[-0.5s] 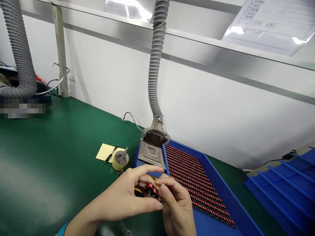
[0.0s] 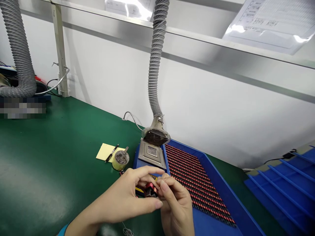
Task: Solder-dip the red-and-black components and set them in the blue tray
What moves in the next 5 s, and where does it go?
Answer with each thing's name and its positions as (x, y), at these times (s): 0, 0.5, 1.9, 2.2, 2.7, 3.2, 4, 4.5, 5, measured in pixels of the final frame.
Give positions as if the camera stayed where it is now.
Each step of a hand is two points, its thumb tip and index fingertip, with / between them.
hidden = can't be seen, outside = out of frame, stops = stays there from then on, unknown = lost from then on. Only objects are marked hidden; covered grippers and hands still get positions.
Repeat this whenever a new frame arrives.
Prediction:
bunch of red-and-black components: (150, 189) (147, 182) (140, 180) (140, 178) (142, 187) hidden hidden hidden hidden
small component with thin wire leads: hidden (158, 179) (157, 180) (157, 178) (160, 185) (161, 186) hidden hidden hidden
left hand: (160, 203)/(164, 172) (155, 187)/(165, 178) (156, 181)/(155, 190) (157, 177)/(156, 185) (157, 182)/(160, 192) (157, 182)/(160, 190) (157, 186)/(158, 195) (159, 188)/(162, 196) (159, 187)/(162, 195)
right hand: (163, 182)/(161, 192) (159, 181)/(156, 186) (157, 182)/(158, 185) (158, 182)/(157, 191) (162, 188)/(157, 186) (165, 190)/(164, 185) (168, 183)/(164, 204) (167, 187)/(161, 202) (165, 189)/(161, 189)

